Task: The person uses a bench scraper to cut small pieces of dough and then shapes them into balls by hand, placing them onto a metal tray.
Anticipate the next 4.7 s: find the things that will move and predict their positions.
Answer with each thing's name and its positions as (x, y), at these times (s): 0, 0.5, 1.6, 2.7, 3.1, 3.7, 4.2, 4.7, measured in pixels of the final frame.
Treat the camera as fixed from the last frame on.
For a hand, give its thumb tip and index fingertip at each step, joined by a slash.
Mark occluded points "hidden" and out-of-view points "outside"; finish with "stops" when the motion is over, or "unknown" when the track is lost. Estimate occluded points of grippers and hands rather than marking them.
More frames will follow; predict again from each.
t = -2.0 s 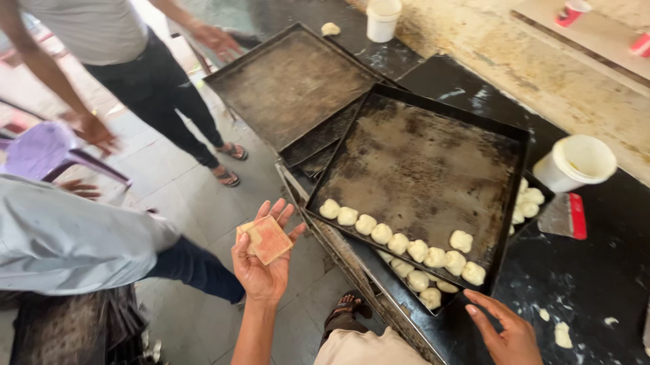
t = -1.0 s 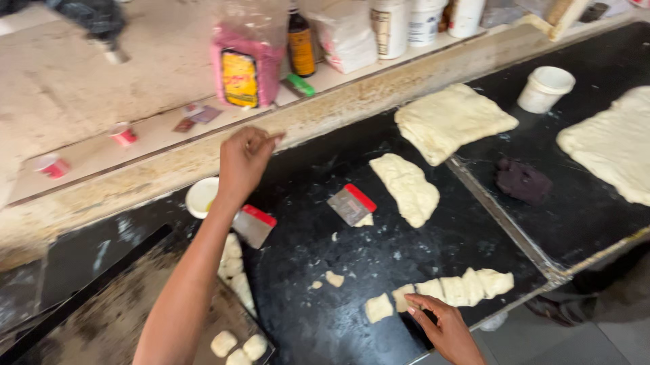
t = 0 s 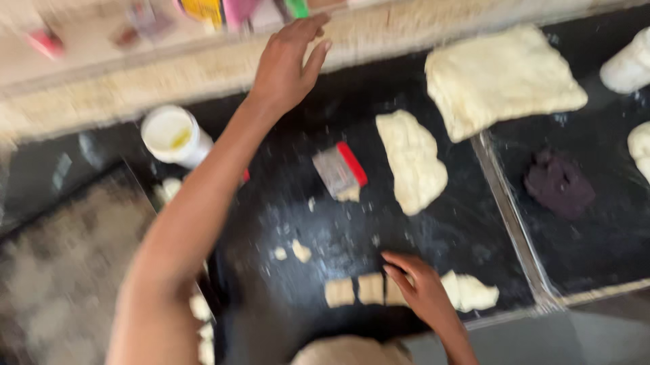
small dough piece: (339, 292) (309, 290) (160, 289) (305, 296) (250, 328) outside (164, 306) (153, 315)
small dough piece: (371, 288) hidden hidden hidden hidden hidden hidden (322, 298)
left hand: (324, 49)/(322, 24) (299, 324)/(289, 285) (152, 296)/(126, 279) (303, 318)/(299, 287) (236, 361)/(241, 330) outside/(121, 349) (157, 315)/(156, 297) (299, 307)/(307, 282)
right hand: (387, 269)/(386, 255) (313, 292)/(304, 282) (280, 309)/(280, 288) (312, 294)/(304, 281) (249, 350)/(237, 305) outside/(97, 352) (197, 339)/(174, 326) (338, 298)/(332, 273)

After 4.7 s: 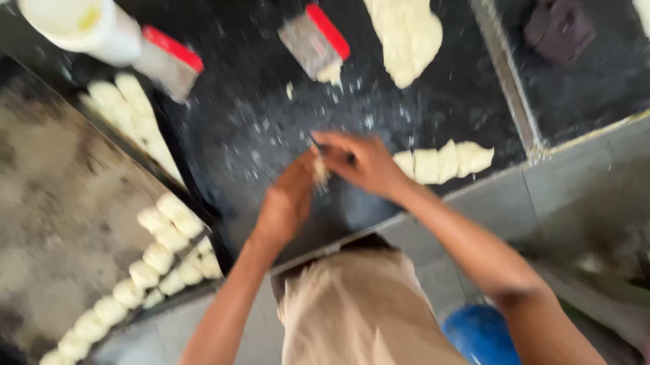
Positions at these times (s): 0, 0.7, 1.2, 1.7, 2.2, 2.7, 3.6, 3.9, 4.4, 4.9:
small dough piece: (320, 168) (272, 161) (122, 269) (61, 307) (72, 297) (131, 217) (130, 235) stops
small dough piece: hidden hidden hidden hidden hidden hidden (254, 177) (262, 179) (252, 183) (275, 167)
left hand: (301, 172)/(305, 146) (269, 177)/(259, 153) (124, 279)/(124, 257) (72, 298)/(74, 265) (69, 307)/(74, 271) (136, 227)/(126, 206) (262, 185)/(250, 158) (260, 181)/(255, 160) (253, 206)/(248, 166) (273, 174)/(260, 159)
right hand: (335, 164)/(326, 141) (284, 167)/(277, 155) (123, 272)/(122, 262) (62, 324)/(32, 322) (89, 296)/(59, 280) (190, 207)/(179, 192) (319, 68)/(322, 60) (307, 149)/(301, 133) (257, 215)/(241, 203) (285, 180)/(278, 168)

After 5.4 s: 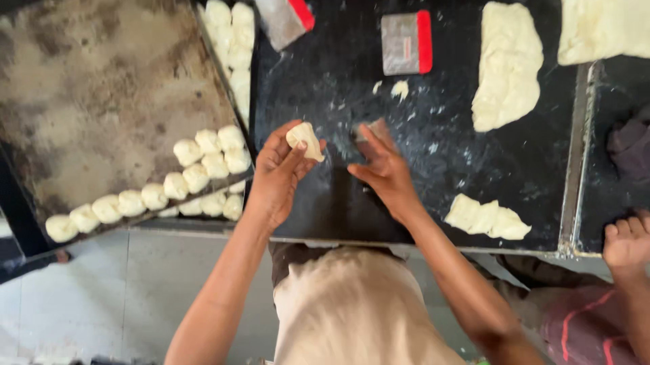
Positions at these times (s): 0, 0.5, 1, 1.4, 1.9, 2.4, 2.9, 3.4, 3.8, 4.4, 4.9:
small dough piece: (305, 141) (177, 194) (148, 151) (142, 160) stops
small dough piece: (463, 213) (463, 213) (463, 213) (451, 206) (365, 136) (359, 138) (291, 147) (187, 158) (122, 165) (112, 173) (112, 173)
small dough piece: (487, 218) (487, 218) (487, 218) (487, 218) (487, 218) (487, 218) (487, 218) (487, 218) (487, 218) (378, 172) (280, 132)
left hand: (301, 143)/(302, 124) (189, 197)/(197, 171) (145, 164)/(142, 141) (212, 166)/(205, 131) (368, 147)/(383, 117) (365, 129)/(375, 99) (273, 158)/(276, 122) (62, 219)/(53, 183) (104, 175)/(106, 165) (372, 168)/(394, 155) (279, 128)/(277, 111)
right hand: (350, 182)/(347, 167) (174, 217)/(153, 191) (185, 133)/(176, 122) (443, 224)/(452, 206) (402, 163)/(404, 138) (389, 122)/(391, 91) (295, 179)/(283, 166) (73, 247)/(34, 232) (189, 166)/(182, 149) (388, 170)/(400, 135) (344, 139)/(337, 131)

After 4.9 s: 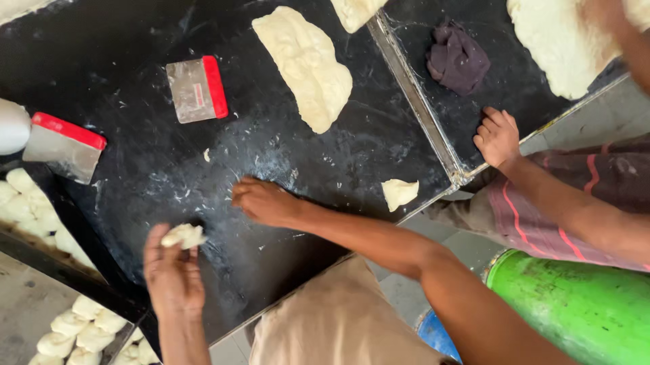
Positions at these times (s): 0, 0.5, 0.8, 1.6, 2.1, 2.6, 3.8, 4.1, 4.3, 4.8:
small dough piece: (184, 236) (192, 246) (148, 298) outside outside hidden outside stops
small dough piece: (399, 193) (399, 193) (399, 193) (399, 193) (399, 193) (399, 193) (245, 224) (171, 206) (217, 224) (100, 321)
left hand: (174, 240)/(164, 227) (167, 268)/(164, 242) outside/(83, 356) outside outside outside (240, 261)/(227, 249) (168, 225)/(154, 211) (195, 260)/(193, 240) outside
right hand: (241, 213)/(230, 210) (185, 292)/(161, 279) (108, 340)/(98, 321) outside outside (221, 285)/(213, 274) (236, 245)/(229, 231) (261, 270)/(263, 246) (219, 268)/(204, 225) outside

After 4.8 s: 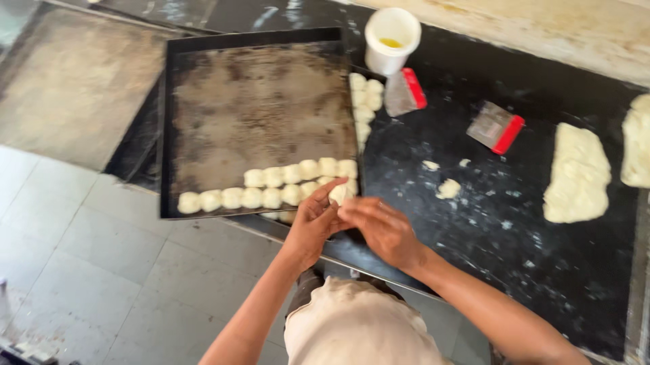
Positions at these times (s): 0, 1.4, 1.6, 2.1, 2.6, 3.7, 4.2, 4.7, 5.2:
red-handled bench scraper: (496, 128) (496, 128) (496, 128) (496, 128) (496, 128) (496, 128) (496, 128) (486, 119) (438, 192)
oblong dough slab: (577, 173) (577, 173) (577, 173) (577, 173) (604, 202) (644, 181) stops
long dough strip: hidden hidden hidden hidden hidden (526, 215) (513, 213) (490, 207) (508, 218)
small dough piece: (342, 194) (240, 185) stops
left hand: (343, 202)/(349, 176) (418, 222)/(426, 173) (421, 223)/(428, 187) (536, 208)/(543, 199) (599, 172)/(608, 155) (455, 220)/(463, 197) (404, 208)/(409, 196) (410, 221)/(413, 214) (399, 221)/(396, 216)
right hand: (354, 219)/(345, 211) (447, 197)/(445, 175) (498, 177)/(499, 164) (592, 186)/(599, 176) (647, 195)/outside (528, 256)/(540, 218) (415, 235)/(440, 201) (480, 113)/(518, 98) (445, 185)/(460, 178)

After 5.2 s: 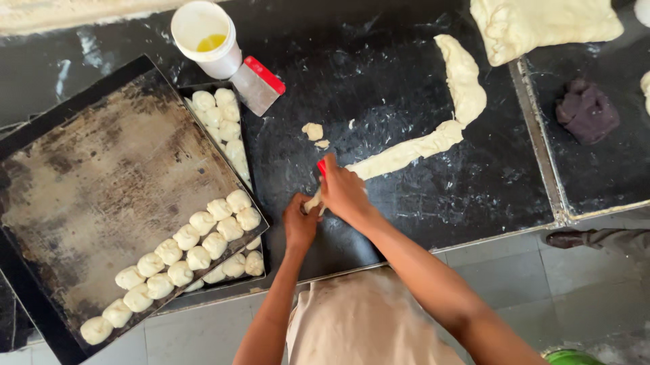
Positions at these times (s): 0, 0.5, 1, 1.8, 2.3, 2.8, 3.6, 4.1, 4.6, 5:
red-handled bench scraper: (324, 170) (374, 133) (426, 125) (423, 71) stops
long dough strip: (396, 157) (427, 151) stops
small dough piece: (314, 203) (314, 185) (334, 177) (341, 175) (283, 212) (340, 232) (402, 192) (379, 206) (177, 326) (124, 297)
left hand: (317, 204)/(313, 202) (315, 201)/(308, 184) (332, 184)/(326, 170) (331, 171)/(335, 161) (261, 211)/(271, 188) (335, 249)/(334, 212) (407, 202)/(397, 182) (375, 217)/(372, 192) (129, 339)/(81, 317) (128, 293)/(113, 273)
right hand: (322, 165)/(332, 151) (371, 144)/(384, 129) (428, 121)/(439, 109) (331, 141)/(325, 123) (316, 129)/(311, 128) (351, 237)/(353, 209) (423, 188)/(416, 181) (396, 227)/(389, 216) (186, 357)/(159, 306) (185, 257)/(176, 236)

